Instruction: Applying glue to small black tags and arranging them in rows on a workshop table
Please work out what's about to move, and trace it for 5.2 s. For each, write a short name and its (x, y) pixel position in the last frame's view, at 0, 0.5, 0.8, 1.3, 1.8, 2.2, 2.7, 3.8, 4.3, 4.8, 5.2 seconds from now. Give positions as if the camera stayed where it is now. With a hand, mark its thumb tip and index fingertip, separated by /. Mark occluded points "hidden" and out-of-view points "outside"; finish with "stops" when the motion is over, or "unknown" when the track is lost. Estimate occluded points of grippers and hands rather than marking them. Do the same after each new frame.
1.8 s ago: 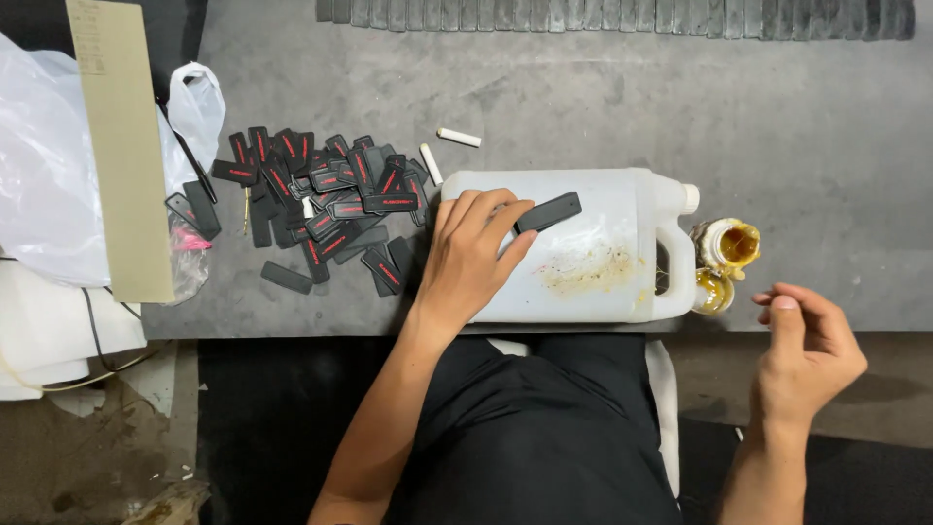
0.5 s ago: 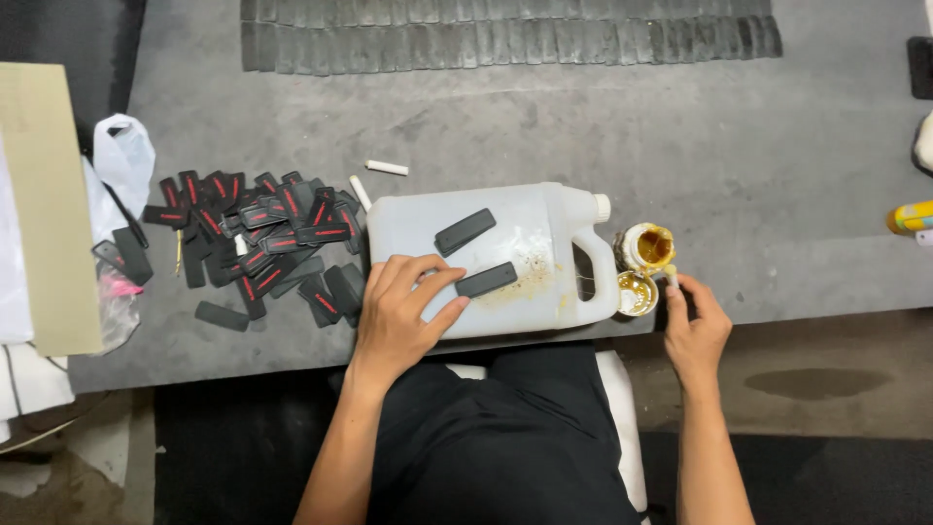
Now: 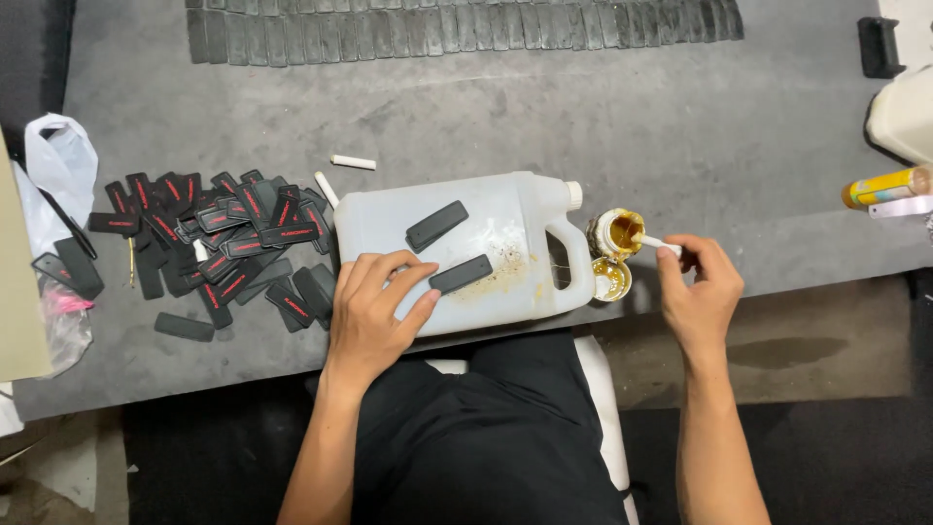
small black tag: (461, 274) (464, 272) (463, 274) (468, 273) (489, 262) stops
white glue applicator stick: (657, 244) (649, 229) (646, 263) (531, 275) (472, 266) (434, 279) (443, 273) (480, 281) (475, 305) (652, 230) (674, 230)
left hand: (437, 290)/(436, 268) (430, 285)/(431, 266) (428, 288)/(429, 269) (421, 292)/(420, 269) (390, 274)/(409, 260) (380, 274)/(406, 260) (380, 273)/(404, 260) (383, 275)/(409, 259) (387, 274)/(413, 258) (395, 273)/(422, 257) (399, 269)/(422, 255)
right hand: (662, 246)/(669, 240) (654, 225)/(659, 222) (651, 258)/(651, 258) (541, 274)/(544, 262) (473, 265)/(477, 260) (435, 288)/(434, 285) (450, 277)/(445, 274) (485, 285)/(480, 282) (482, 308)/(480, 307) (655, 230)/(661, 225) (679, 228)/(684, 227)

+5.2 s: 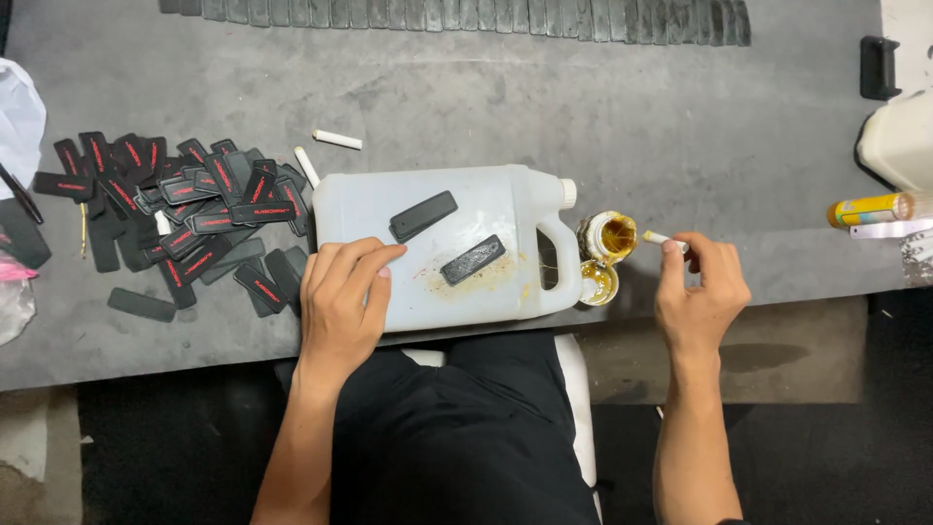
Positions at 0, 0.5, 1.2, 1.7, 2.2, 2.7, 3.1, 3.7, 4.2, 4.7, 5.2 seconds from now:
white glue applicator stick: (665, 241) (620, 267) (449, 254) (475, 244) (478, 258) (449, 285) (465, 261) (463, 256) (424, 296) (471, 265) (596, 271)
left hand: (379, 264)/(404, 250) (374, 264)/(400, 250) (377, 269)/(396, 252) (369, 267)/(391, 251) (367, 267)/(391, 250) (366, 267)/(388, 253) (362, 268)/(385, 251) (360, 267)/(387, 252) (359, 268)/(386, 253) (363, 268)/(387, 253) (380, 271)/(395, 251)
right hand: (671, 239)/(675, 238) (634, 268)/(644, 257) (484, 256)/(479, 252) (512, 239)/(505, 240) (518, 257)/(509, 255) (488, 284)/(482, 281) (513, 258)/(508, 255) (513, 251)/(511, 250) (465, 295)/(460, 294) (514, 266)/(511, 264) (608, 278)/(619, 282)

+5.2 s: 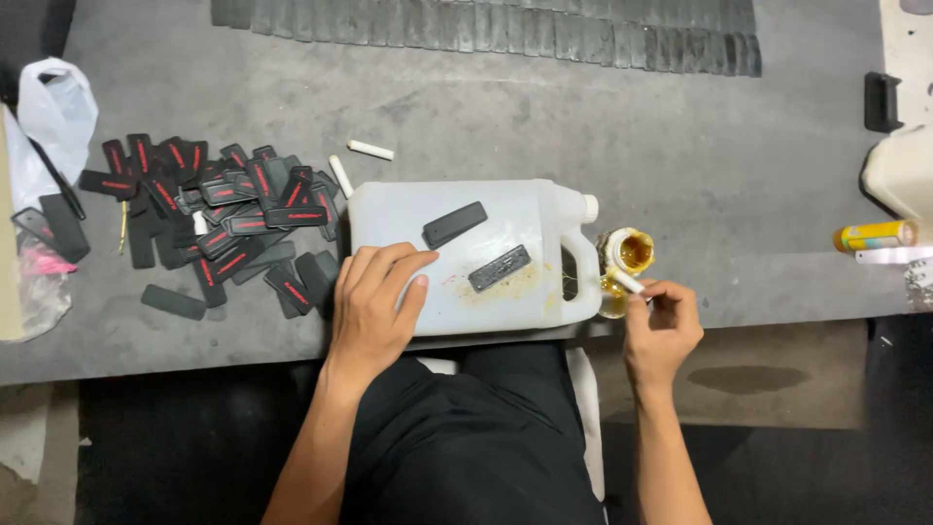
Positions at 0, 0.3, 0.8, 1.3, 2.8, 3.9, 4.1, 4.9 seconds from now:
small black tag: (499, 268) (499, 268) (497, 271) (495, 263) (259, 86) (221, 54) stops
left hand: (422, 274)/(436, 256) (430, 276)/(440, 258) (480, 297)/(472, 270) (489, 292)/(485, 272) (233, 225)/(228, 190) (168, 224)/(148, 196) (166, 234)/(148, 206) (408, 246)/(390, 213)
right hand: (632, 291)/(643, 295) (640, 290)/(652, 289) (668, 294)/(675, 292) (582, 291)/(587, 280) (267, 81)/(267, 88) (234, 49)/(232, 51) (228, 40)/(228, 50) (508, 141)/(502, 136)

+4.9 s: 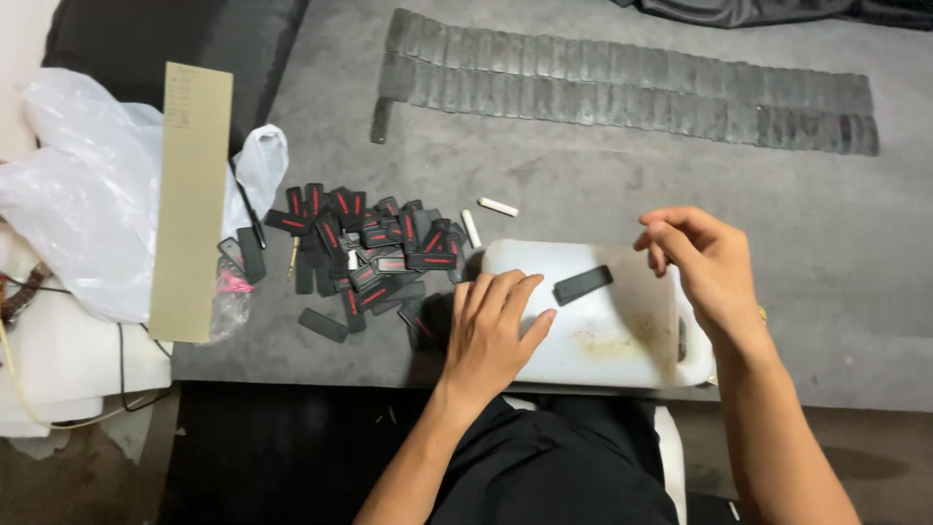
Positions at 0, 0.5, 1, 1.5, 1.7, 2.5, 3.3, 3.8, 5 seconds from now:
small black tag: (583, 284) (607, 307) (606, 340) (610, 333) (611, 333) stops
white glue applicator stick: (760, 354) (760, 354) (748, 353) (753, 358) (777, 360) (788, 340) (807, 346) (917, 366) (656, 331)
left hand: (555, 310)/(541, 280) (612, 333)/(604, 308) (608, 350)/(604, 334) (614, 345)/(604, 329) (615, 345)/(608, 330) (615, 345)/(606, 329) (616, 355)/(611, 334) (601, 356)/(600, 336) (592, 344)/(590, 335)
right hand: (653, 225)/(644, 218) (768, 355)/(770, 348) (738, 364)/(742, 353) (741, 364)/(745, 355) (764, 365)/(763, 355) (789, 344)/(800, 339) (810, 350)/(815, 347) outside (665, 325)/(664, 317)

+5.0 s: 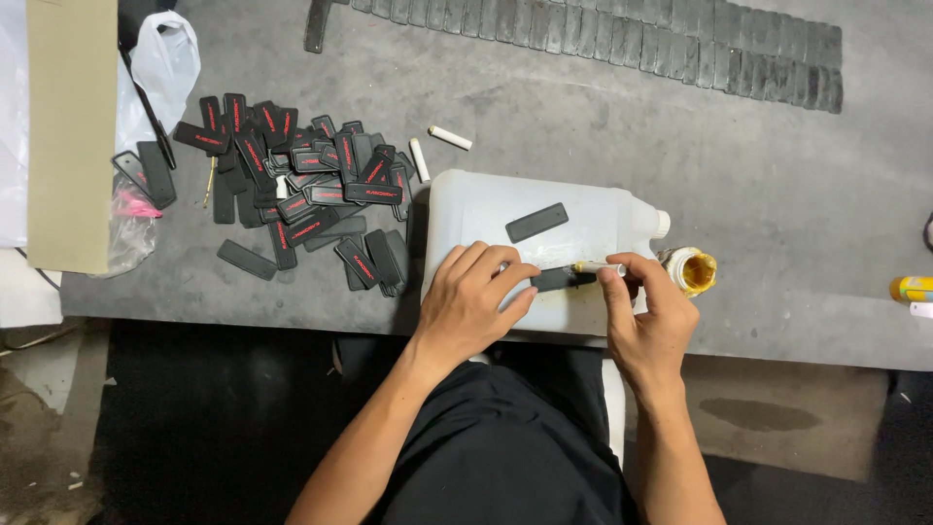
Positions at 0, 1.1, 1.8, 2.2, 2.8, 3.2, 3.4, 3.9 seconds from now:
white glue applicator stick: (599, 268) (578, 276) (542, 287) (575, 288) (582, 283) (610, 261) (598, 269) (601, 286)
left hand: (533, 283)/(532, 273) (506, 269)/(529, 252) stops
right hand: (610, 265)/(610, 257) (590, 274)/(592, 270) (550, 290)/(545, 288) (589, 291)/(583, 287) (597, 287)/(590, 283) (623, 261)/(619, 257) (611, 269)/(609, 267) (619, 287)/(614, 287)

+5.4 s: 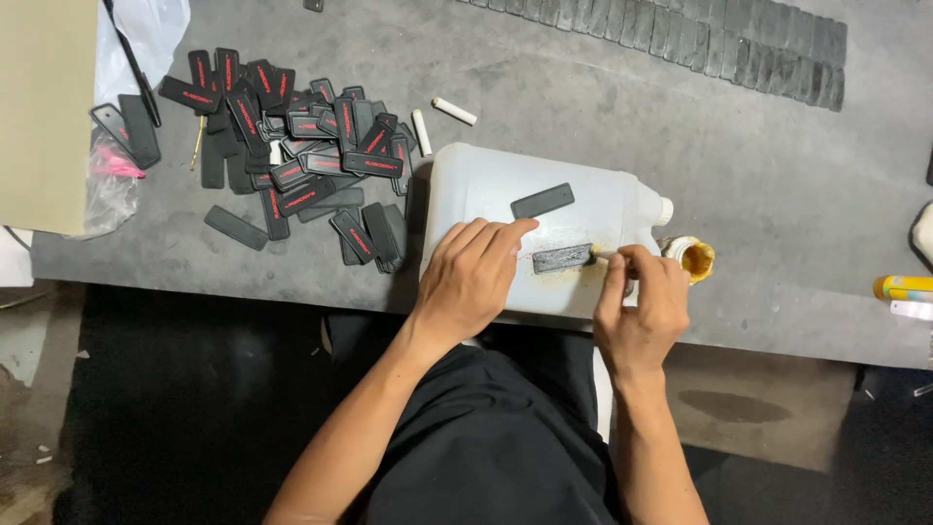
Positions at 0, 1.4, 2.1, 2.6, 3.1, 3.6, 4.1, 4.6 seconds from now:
small black tag: (563, 258) (563, 258) (565, 259) (566, 264) (570, 287) (516, 332) (432, 121) (350, 19)
white glue applicator stick: (605, 255) (723, 305) (711, 294) (701, 291) (701, 291) hidden hidden hidden
left hand: (511, 242)/(532, 227) (525, 245)/(546, 228) (557, 276)/(557, 254) (549, 274)/(557, 266) (551, 292)/(564, 283) (502, 326)/(524, 304) (456, 273)/(455, 236) (463, 282)/(459, 246)
right hand: (620, 253)/(619, 251) (703, 312)/(725, 320) (694, 303)/(693, 305) (717, 320)/(719, 322) (651, 294)/(643, 276) (532, 330)/(530, 339) (442, 119)/(439, 127) (356, 18)/(350, 20)

